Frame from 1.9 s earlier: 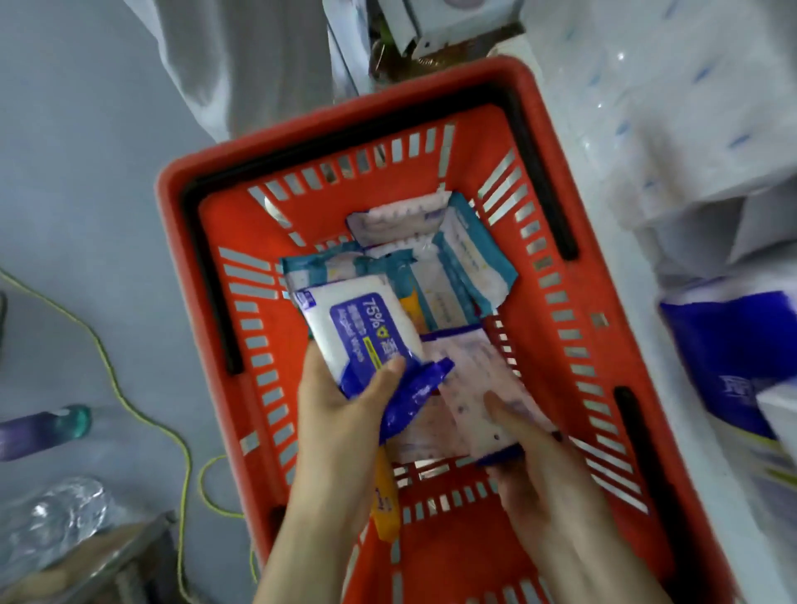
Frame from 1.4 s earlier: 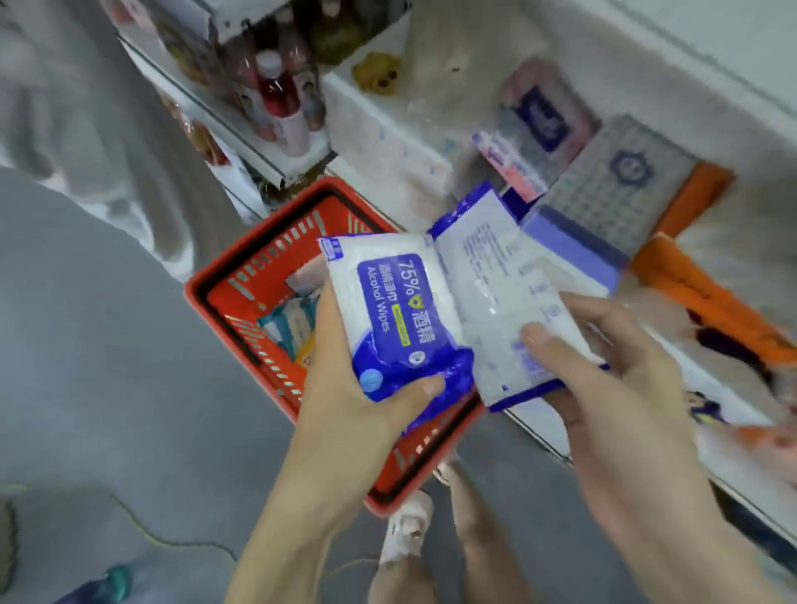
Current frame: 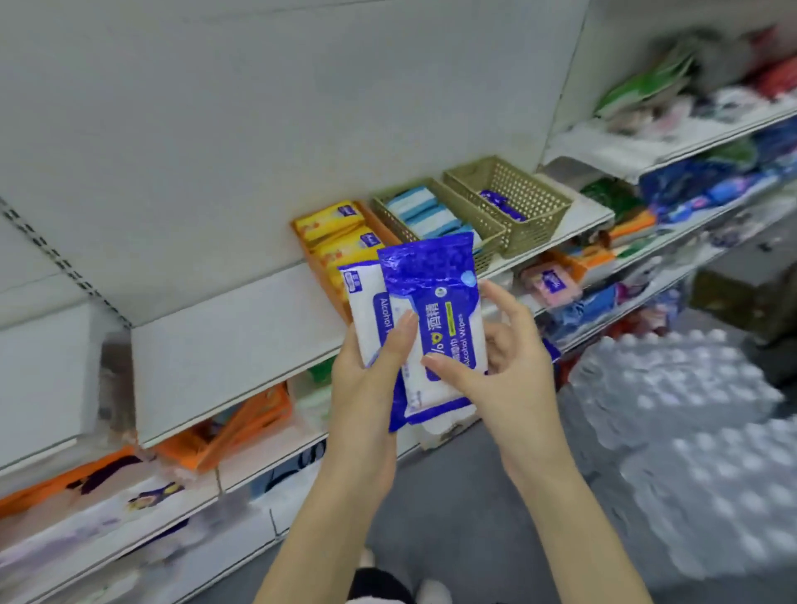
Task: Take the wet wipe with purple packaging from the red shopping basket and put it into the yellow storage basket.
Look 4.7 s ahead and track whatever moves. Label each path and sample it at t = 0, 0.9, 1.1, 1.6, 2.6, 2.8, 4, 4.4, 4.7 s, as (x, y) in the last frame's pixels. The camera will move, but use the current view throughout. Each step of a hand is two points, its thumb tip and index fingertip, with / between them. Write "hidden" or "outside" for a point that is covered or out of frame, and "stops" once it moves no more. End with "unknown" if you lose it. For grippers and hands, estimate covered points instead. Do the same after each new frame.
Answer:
purple alcohol wipes pack: (371, 324) (435, 176) (452, 158) (488, 152) (484, 168) (487, 167) (534, 179) (529, 216) (526, 221)
purple alcohol wipes pack: (436, 324) (517, 224) (547, 200) (508, 205) (499, 212) (502, 214) (506, 206) stops
left hand: (418, 317)/(417, 298) (424, 172)/(424, 181) (436, 164)/(430, 165) (449, 160)/(444, 168) (454, 192)/(449, 195) (454, 191)/(451, 191) (496, 185)/(496, 187) (495, 185)/(496, 187) (495, 186)/(503, 181)
right hand: (421, 361)/(468, 287) (528, 221)/(529, 213) (554, 200)/(556, 193) (513, 203)/(514, 195) (498, 219)/(486, 212) (500, 218)/(488, 214) (522, 192)/(516, 194) (516, 229)/(511, 226) (518, 232)/(505, 228)

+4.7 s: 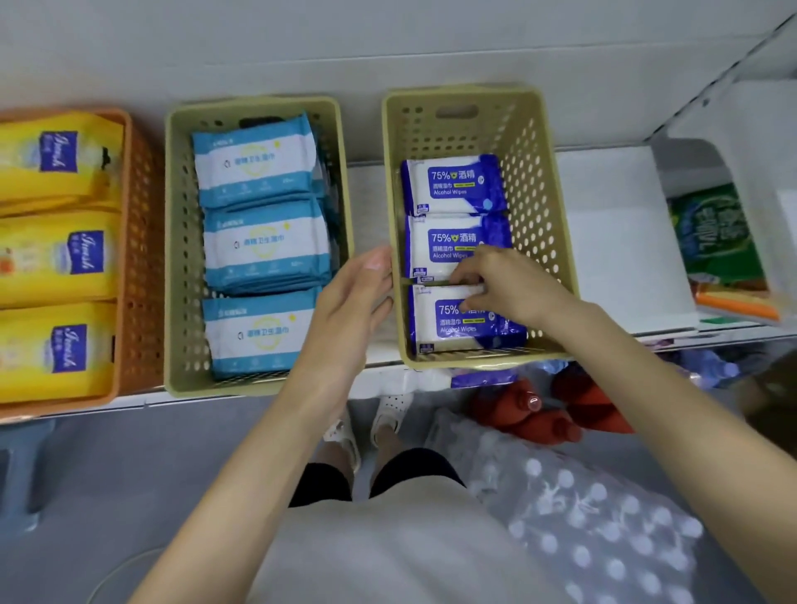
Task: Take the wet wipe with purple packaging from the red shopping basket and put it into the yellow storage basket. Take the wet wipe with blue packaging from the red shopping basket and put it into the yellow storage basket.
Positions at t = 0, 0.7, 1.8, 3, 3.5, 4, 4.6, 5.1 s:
left hand: (381, 256)/(410, 252) outside outside outside outside outside outside outside
right hand: (459, 305)/(449, 279) outside outside outside outside outside outside outside

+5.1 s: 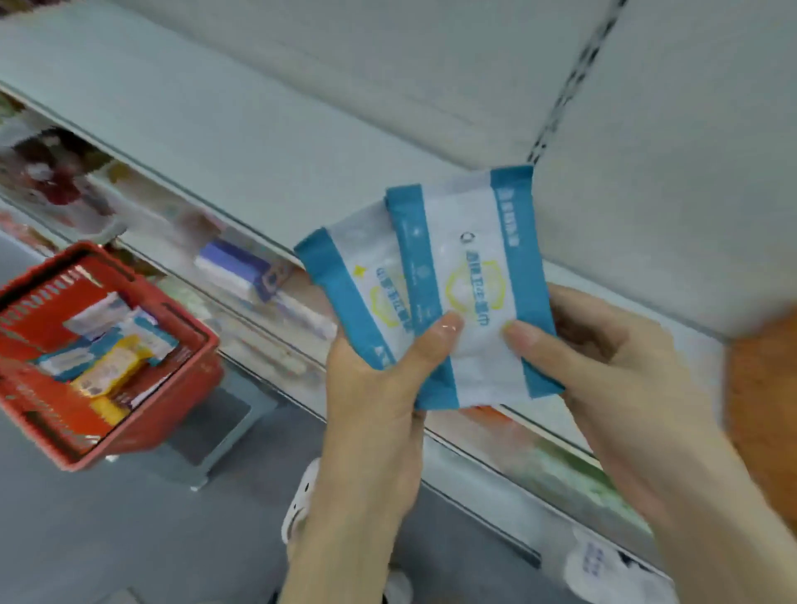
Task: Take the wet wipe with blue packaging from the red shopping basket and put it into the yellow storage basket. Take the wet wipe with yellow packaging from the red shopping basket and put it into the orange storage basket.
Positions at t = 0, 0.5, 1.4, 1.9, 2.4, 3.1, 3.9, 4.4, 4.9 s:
blue and white wipes pack: (371, 289) outside outside outside outside outside outside outside hidden
blue and white wipes pack: (476, 289) outside outside outside outside outside outside outside hidden
left hand: (468, 325)/(428, 270) outside outside outside outside outside outside outside outside
right hand: (512, 338)/(485, 295) outside outside outside outside outside outside outside outside

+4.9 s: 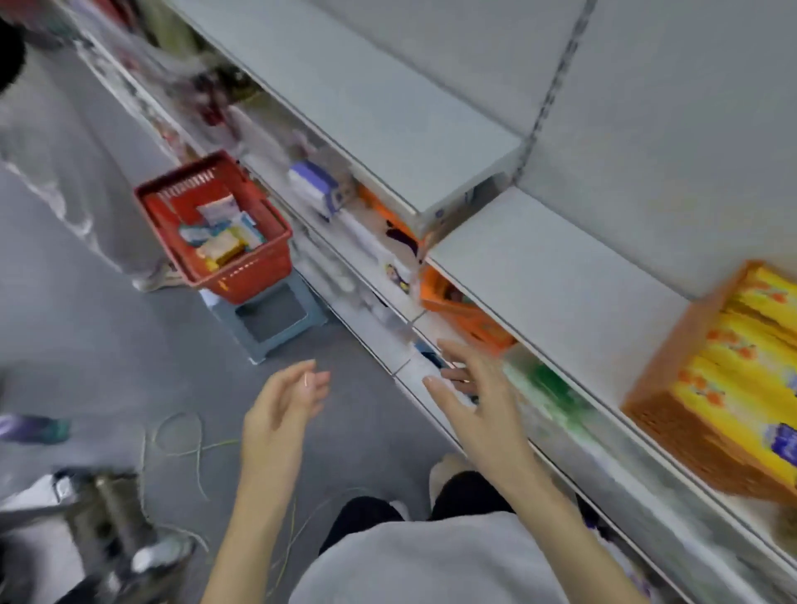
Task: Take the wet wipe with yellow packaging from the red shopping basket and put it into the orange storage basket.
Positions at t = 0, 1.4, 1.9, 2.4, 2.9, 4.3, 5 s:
blue and white wipes pack: (196, 233) (196, 233) (198, 237) (195, 235) (167, 170) (731, 332) outside
blue and white wipes pack: (247, 230) (247, 230) (242, 231) (239, 235) (215, 167) outside outside
left hand: (313, 369)/(320, 363) (188, 209)/(185, 216) (201, 224)/(188, 231) (195, 230)/(189, 232) (163, 161)/(174, 167) (780, 282)/outside outside
right hand: (425, 381)/(428, 345) (231, 226)/(237, 226) (227, 235)/(248, 225) (223, 236)/(234, 235) (207, 154)/(207, 163) outside outside

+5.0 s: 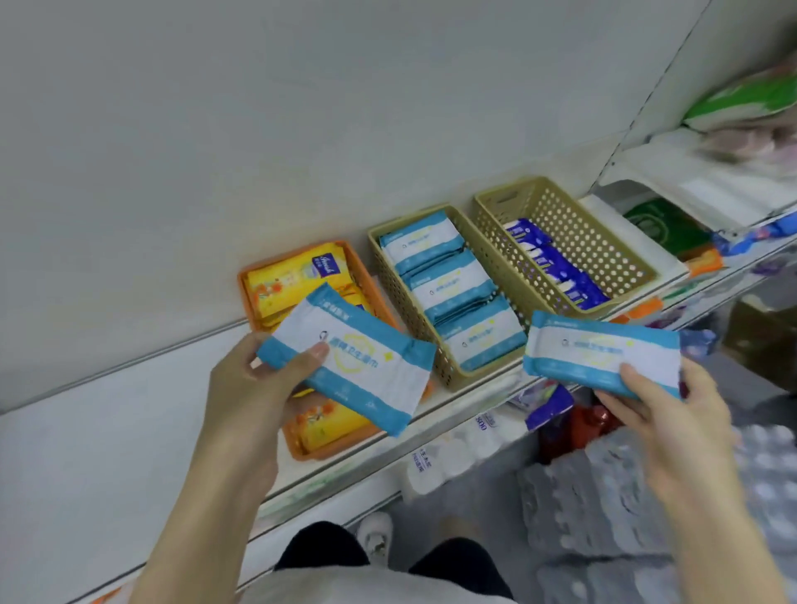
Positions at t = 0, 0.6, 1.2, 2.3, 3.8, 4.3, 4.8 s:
blue and white wipes pack: (349, 357) (395, 313) (420, 306) (428, 233) hidden hidden hidden
blue and white wipes pack: (603, 355) (484, 332) stops
left hand: (322, 342)/(303, 336) (373, 334)/(358, 316) (399, 329)/(376, 314) (482, 289)/(461, 275) outside outside unknown
right hand: (625, 366)/(649, 346) (499, 334)/(484, 295) (498, 300)/(488, 281) (436, 228)/(437, 216) outside outside outside

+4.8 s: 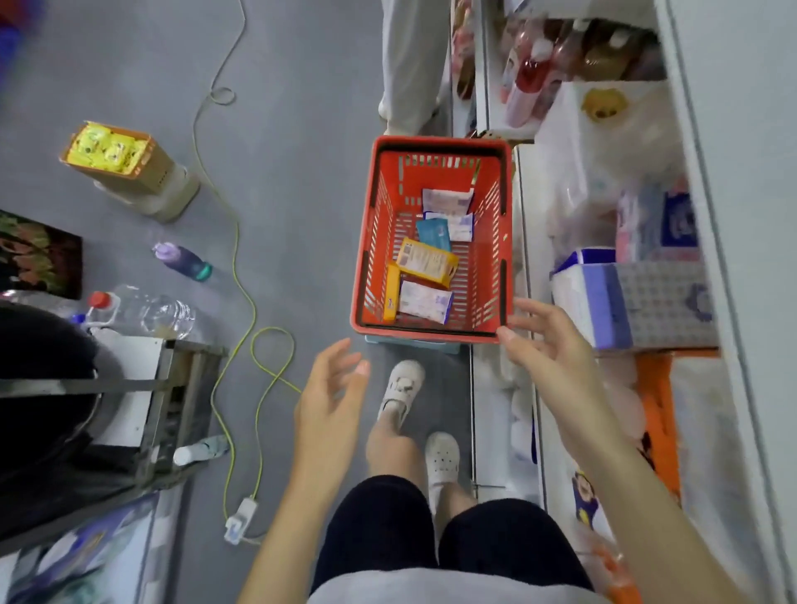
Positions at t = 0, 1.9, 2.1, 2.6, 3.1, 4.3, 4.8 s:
yellow wipes pack: (426, 262) (529, 215) (650, 428) hidden hidden hidden hidden
yellow wipes pack: (391, 293) (455, 196) (514, 378) hidden hidden hidden hidden
left hand: (365, 365)/(360, 341) (455, 179)/(486, 189) (523, 351)/(553, 352) unknown
right hand: (499, 331)/(511, 300) (529, 242)/(548, 218) (633, 434)/(683, 397) unknown

